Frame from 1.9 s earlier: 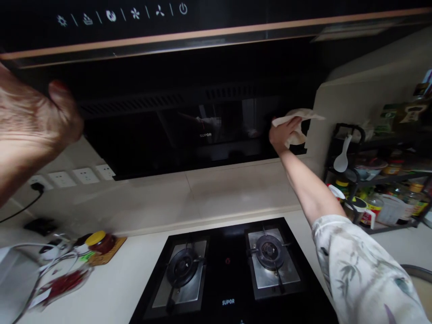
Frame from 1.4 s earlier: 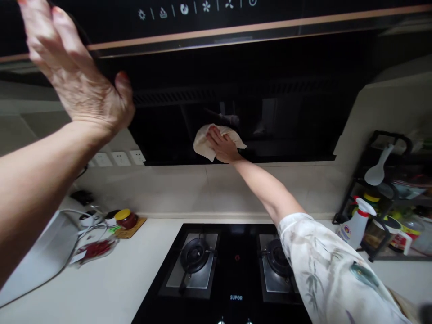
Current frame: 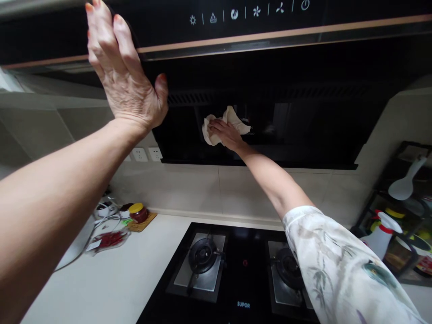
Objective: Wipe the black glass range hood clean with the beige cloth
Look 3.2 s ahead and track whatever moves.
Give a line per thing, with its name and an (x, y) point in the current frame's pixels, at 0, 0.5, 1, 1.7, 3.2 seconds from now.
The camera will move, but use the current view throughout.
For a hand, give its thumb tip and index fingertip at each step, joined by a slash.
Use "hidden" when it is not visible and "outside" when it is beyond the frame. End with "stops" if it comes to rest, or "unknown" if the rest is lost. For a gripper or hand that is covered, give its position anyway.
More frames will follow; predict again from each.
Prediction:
beige cloth: (224, 125) (303, 120) (278, 121) (246, 123) (290, 114)
left hand: (166, 76)/(109, 18) (165, 81)/(117, 18) (161, 87)/(112, 18) (167, 89)/(119, 23) (163, 80)/(115, 22)
right hand: (218, 132)/(209, 128) (296, 130)/(290, 118) unknown

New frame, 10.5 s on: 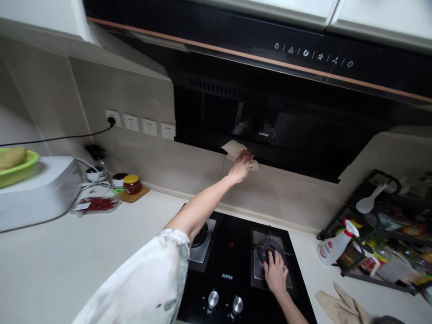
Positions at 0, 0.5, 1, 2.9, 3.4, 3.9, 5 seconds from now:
beige cloth: (239, 153) hidden hidden hidden hidden (173, 125) (252, 151)
right hand: (267, 262)/(268, 253) (271, 267)/(274, 259) stops

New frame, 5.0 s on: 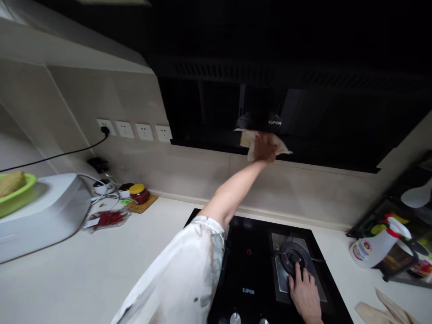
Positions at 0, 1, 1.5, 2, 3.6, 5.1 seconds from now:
beige cloth: (262, 144) (188, 134) (268, 146) (343, 155) (221, 116) (174, 93)
left hand: (276, 145)/(273, 135) (200, 132)/(187, 126) (281, 146)/(272, 134) (351, 164)/(362, 157) (244, 118)/(234, 104) (203, 81)/(186, 73)
right hand: (292, 274)/(296, 264) (291, 273)/(295, 263) (288, 273)/(288, 260) (282, 273)/(282, 258) (290, 273)/(290, 262) (289, 274)/(292, 264)

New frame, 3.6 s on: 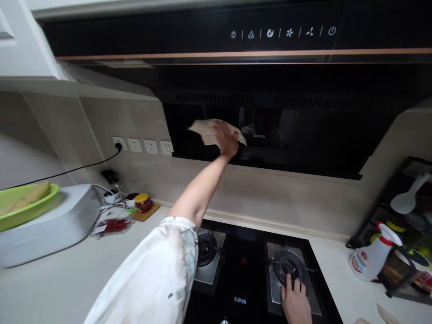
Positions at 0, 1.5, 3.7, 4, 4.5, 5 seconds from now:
beige cloth: (215, 132) (176, 115) (202, 115) (184, 98) (185, 101) (186, 103)
left hand: (234, 133)/(226, 122) (200, 105)/(186, 99) (214, 119)/(202, 105) (194, 105)/(169, 92) unknown
right hand: (287, 286)/(288, 275) (288, 289)/(291, 278) (289, 291)/(289, 278) (290, 293)/(290, 279) stops

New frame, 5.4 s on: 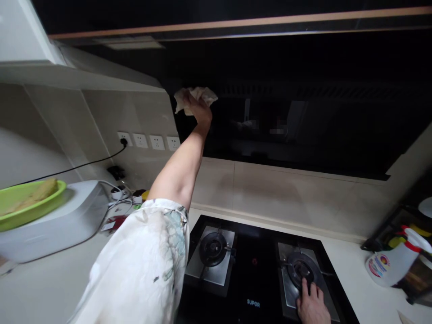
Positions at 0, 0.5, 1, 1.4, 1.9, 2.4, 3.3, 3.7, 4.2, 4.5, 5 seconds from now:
beige cloth: (194, 98) (195, 100) (201, 103) (197, 98) (206, 103) (210, 104) (218, 103) (217, 104) (226, 112) (227, 102) (226, 105)
left hand: (198, 102)/(188, 92) (199, 104)/(191, 92) (206, 105)/(197, 92) (200, 101)/(192, 91) (211, 106)/(202, 93) (216, 107)/(211, 92) (222, 108)/(218, 91) (223, 110)/(219, 92) (232, 114)/(229, 98) (233, 107)/(226, 92) (232, 110)/(227, 93)

